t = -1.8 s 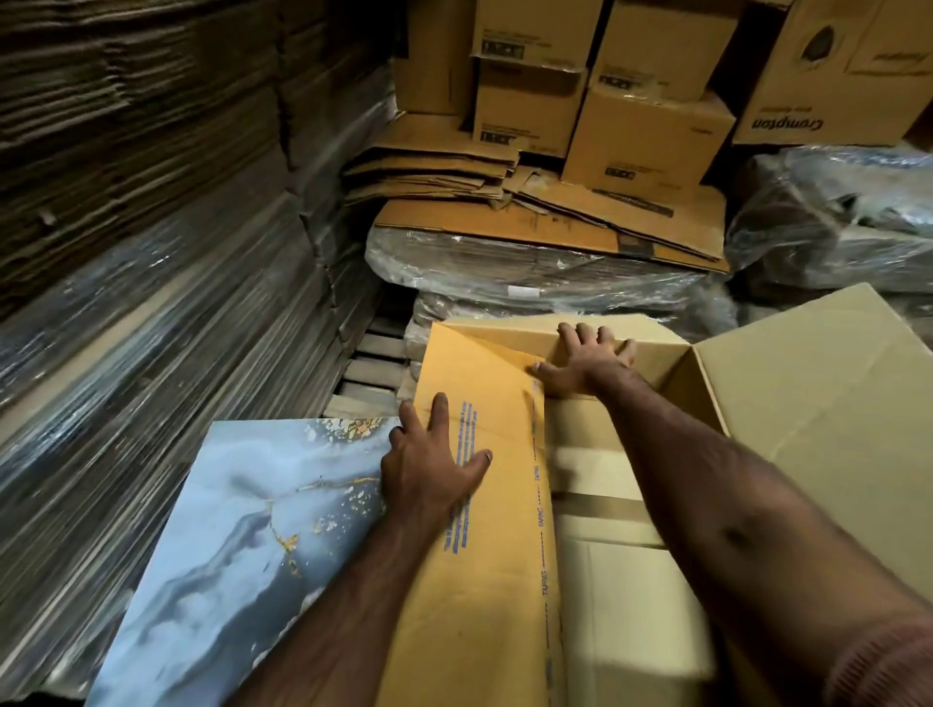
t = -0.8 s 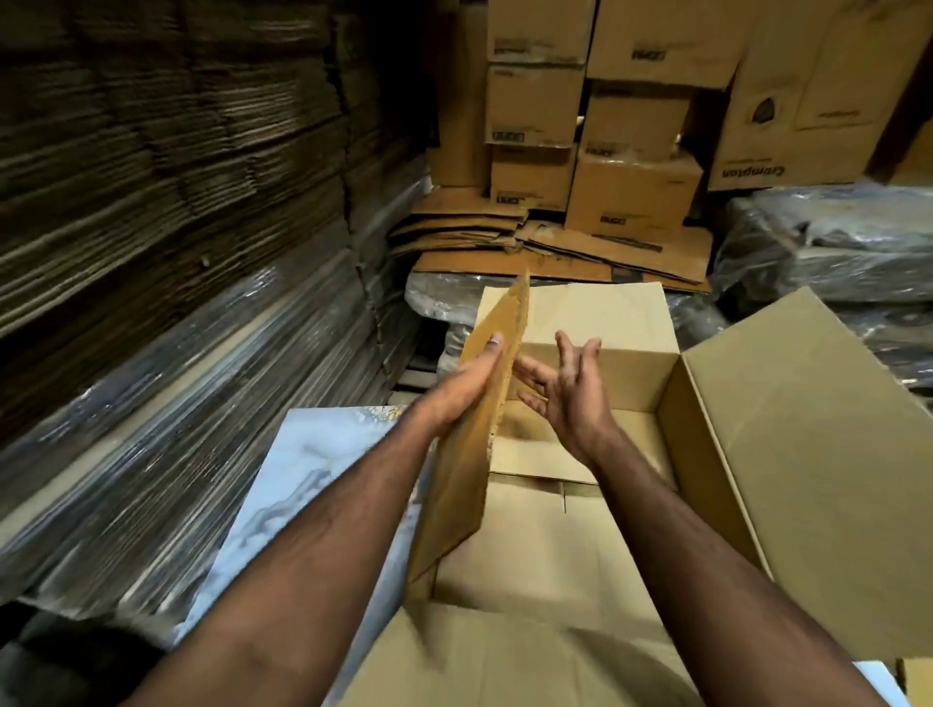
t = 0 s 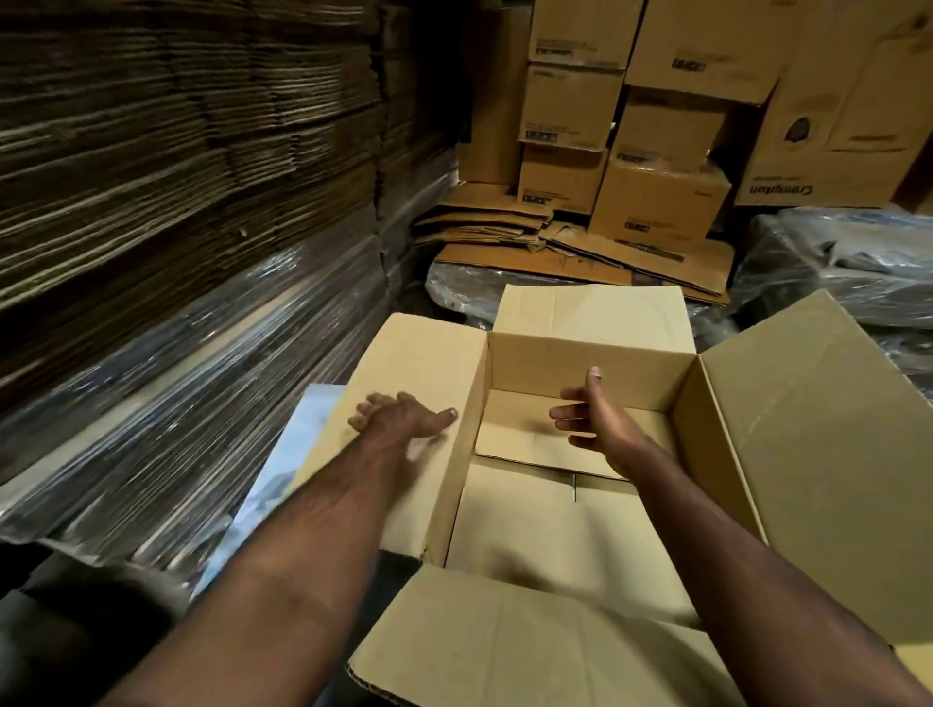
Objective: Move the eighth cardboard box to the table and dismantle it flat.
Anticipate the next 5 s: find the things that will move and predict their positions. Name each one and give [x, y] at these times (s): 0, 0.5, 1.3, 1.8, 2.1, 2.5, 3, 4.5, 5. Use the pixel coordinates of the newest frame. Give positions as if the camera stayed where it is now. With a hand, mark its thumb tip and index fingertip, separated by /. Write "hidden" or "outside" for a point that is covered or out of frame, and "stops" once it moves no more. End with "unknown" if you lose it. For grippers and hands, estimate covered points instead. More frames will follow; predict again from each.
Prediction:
yellow-brown Flipkart cardboard box: [583, 474] [592, 473] [708, 349] [707, 333] [723, 329] [735, 312] [701, 322] [702, 304] [670, 309]
left hand: [455, 416]/[392, 394] [471, 437]/[459, 439] [529, 315]/[527, 311] [525, 308]/[524, 303] [513, 294]/[515, 292] [532, 296]/[532, 293] [516, 303]/[518, 300] [518, 260]/[498, 274] unknown
right hand: [593, 368]/[556, 394] [594, 442]/[578, 474] [573, 429]/[600, 391] [574, 419]/[591, 395] [593, 485]/[617, 500] [623, 363]/[633, 319] [590, 390]/[591, 387] [587, 283]/[597, 270] [579, 239]/[600, 219]

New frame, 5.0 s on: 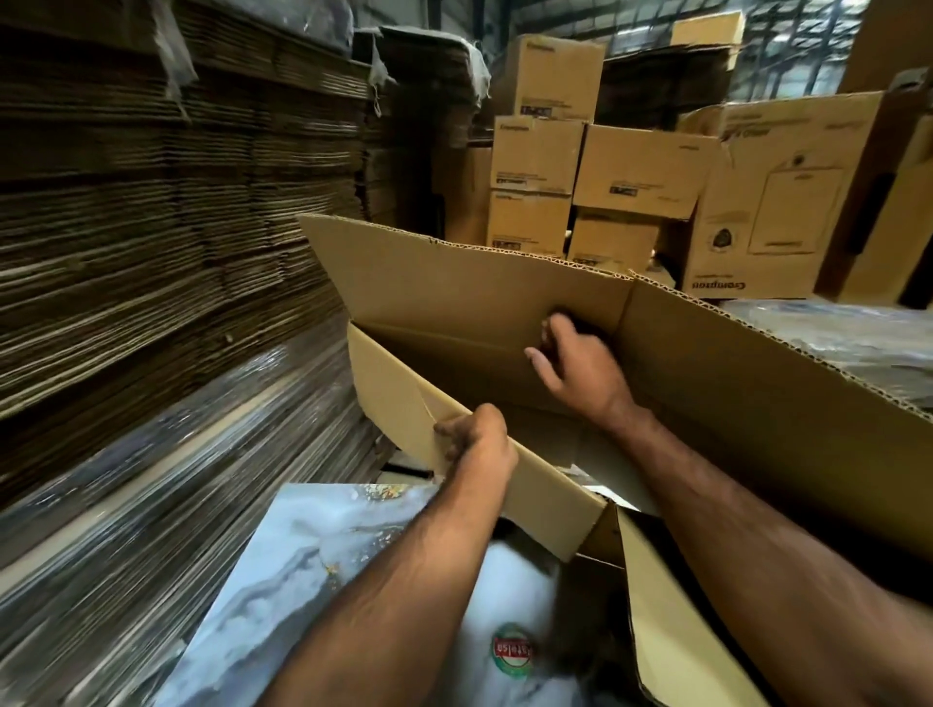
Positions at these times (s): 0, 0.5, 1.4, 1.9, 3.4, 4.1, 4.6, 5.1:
yellow-brown Flipkart cardboard box: [612, 408] [624, 480] [533, 689] outside outside [451, 691] outside [627, 668]
right hand: [529, 348]/[545, 331] [567, 346]/[600, 320] outside outside outside outside outside outside

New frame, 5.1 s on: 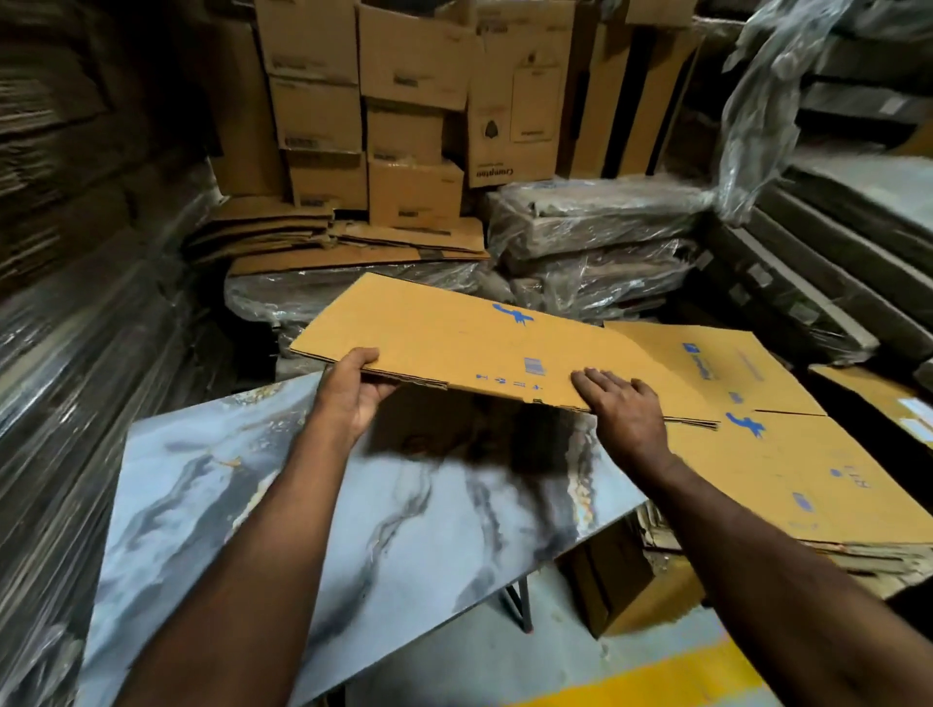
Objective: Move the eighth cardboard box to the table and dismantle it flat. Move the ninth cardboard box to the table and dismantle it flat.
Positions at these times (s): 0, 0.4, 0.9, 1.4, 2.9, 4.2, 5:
yellow-brown Flipkart cardboard box: [503, 343] [708, 259] [855, 241] [847, 353] [752, 425] stops
left hand: [381, 357]/[381, 347] [575, 249]/[575, 240] [732, 236]/[734, 231] [739, 374]/[739, 378] [658, 432]/[654, 421] unknown
right hand: [610, 414]/[581, 382] [777, 302]/[752, 275] [896, 299]/[883, 266] [854, 408]/[818, 382] [692, 435]/[675, 418] unknown

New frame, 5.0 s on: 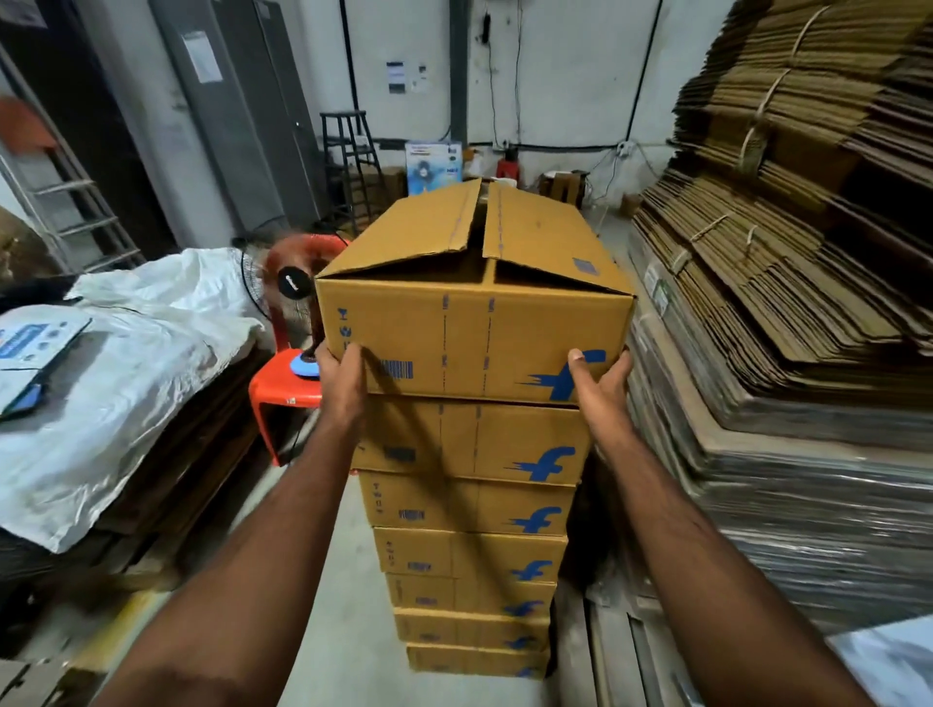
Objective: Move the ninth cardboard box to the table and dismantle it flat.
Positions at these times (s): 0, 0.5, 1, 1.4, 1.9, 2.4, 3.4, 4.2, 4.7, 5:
yellow-brown Flipkart cardboard box: [478, 303] [448, 263] [563, 323] outside hidden hidden hidden hidden hidden hidden
left hand: [360, 344]/[343, 334] [315, 281]/[300, 260] [388, 316]/[377, 305] [582, 498]/[576, 483] unknown
right hand: [570, 346]/[623, 343] [580, 297]/[640, 308] [802, 417]/outside unknown

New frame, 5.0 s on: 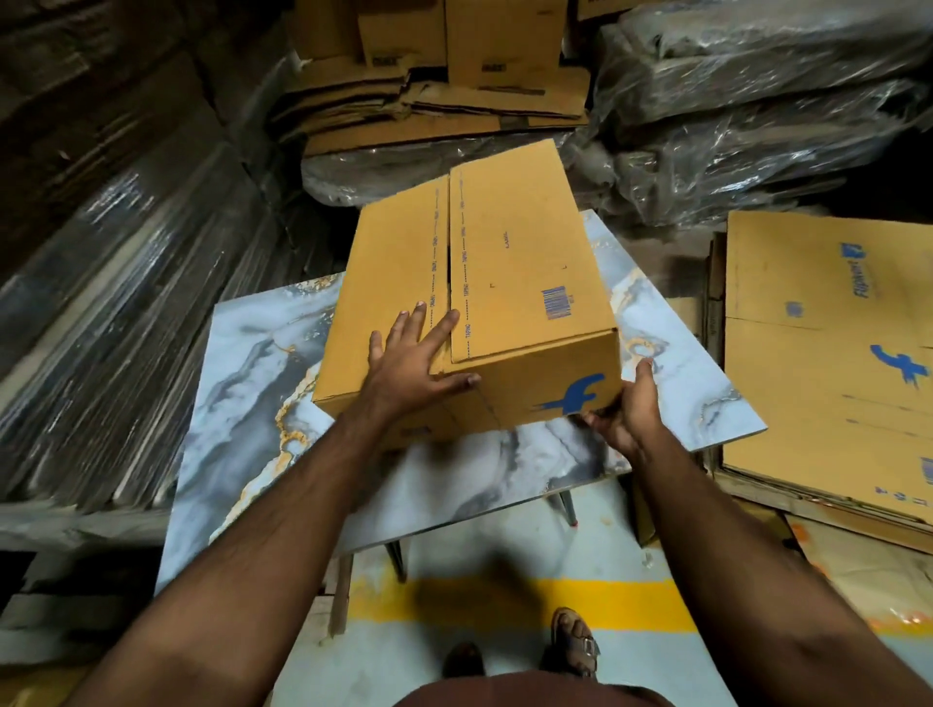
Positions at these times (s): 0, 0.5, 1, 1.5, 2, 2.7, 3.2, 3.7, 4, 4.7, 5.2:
yellow-brown Flipkart cardboard box: [474, 299] [430, 257] [481, 297] [482, 309] [480, 300] [497, 296] [495, 285] [486, 278] [482, 291] [471, 338] [477, 332]
left hand: [480, 373]/[452, 306] [360, 288]/[392, 278] [415, 401]/[463, 408] [458, 389]/[465, 411] [468, 298]/[453, 296] [489, 299]/[458, 251] [445, 234]/[417, 235] [426, 208]/[392, 212] [420, 215]/[391, 217] [453, 385]/[441, 332] [455, 389]/[443, 341]
right hand: [645, 354]/[581, 370] [460, 178]/[445, 155] [486, 313]/[484, 303] [508, 358]/[494, 342] [526, 287]/[508, 295] [507, 254]/[498, 257] [475, 273]/[484, 285] [461, 218]/[470, 227] [432, 242]/[456, 246] [461, 469]/[473, 419] [397, 281]/[417, 292]

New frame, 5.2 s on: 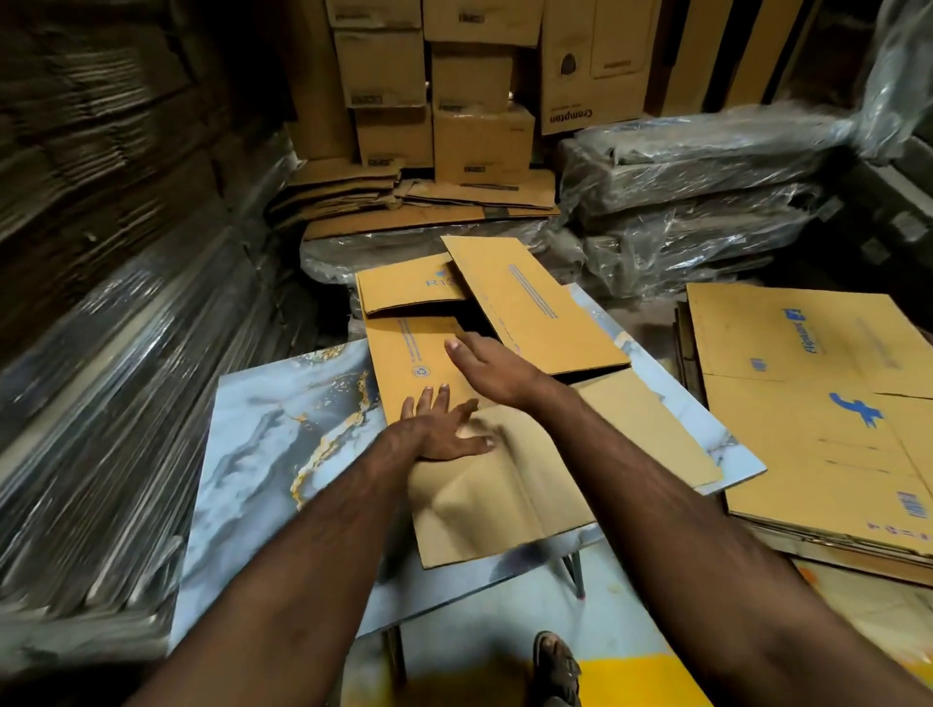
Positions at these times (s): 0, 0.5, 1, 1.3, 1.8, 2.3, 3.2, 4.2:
yellow-brown Flipkart cardboard box: [510, 386] [513, 357] [522, 349] [515, 349] [507, 341] [493, 325] [497, 312] [506, 332]
left hand: [491, 442]/[470, 399] [485, 378]/[465, 368] [495, 368]/[465, 336] [494, 367]/[464, 340] [422, 325]/[372, 305] [410, 324]/[374, 303] [388, 245]/[391, 274] [397, 345]/[362, 354]
right hand: [447, 341]/[455, 352] [442, 305]/[464, 278] [556, 299]/[566, 253] [533, 310]/[539, 279] [458, 303]/[454, 268] [401, 257]/[417, 239] [469, 229]/[418, 260] [459, 349]/[463, 361]

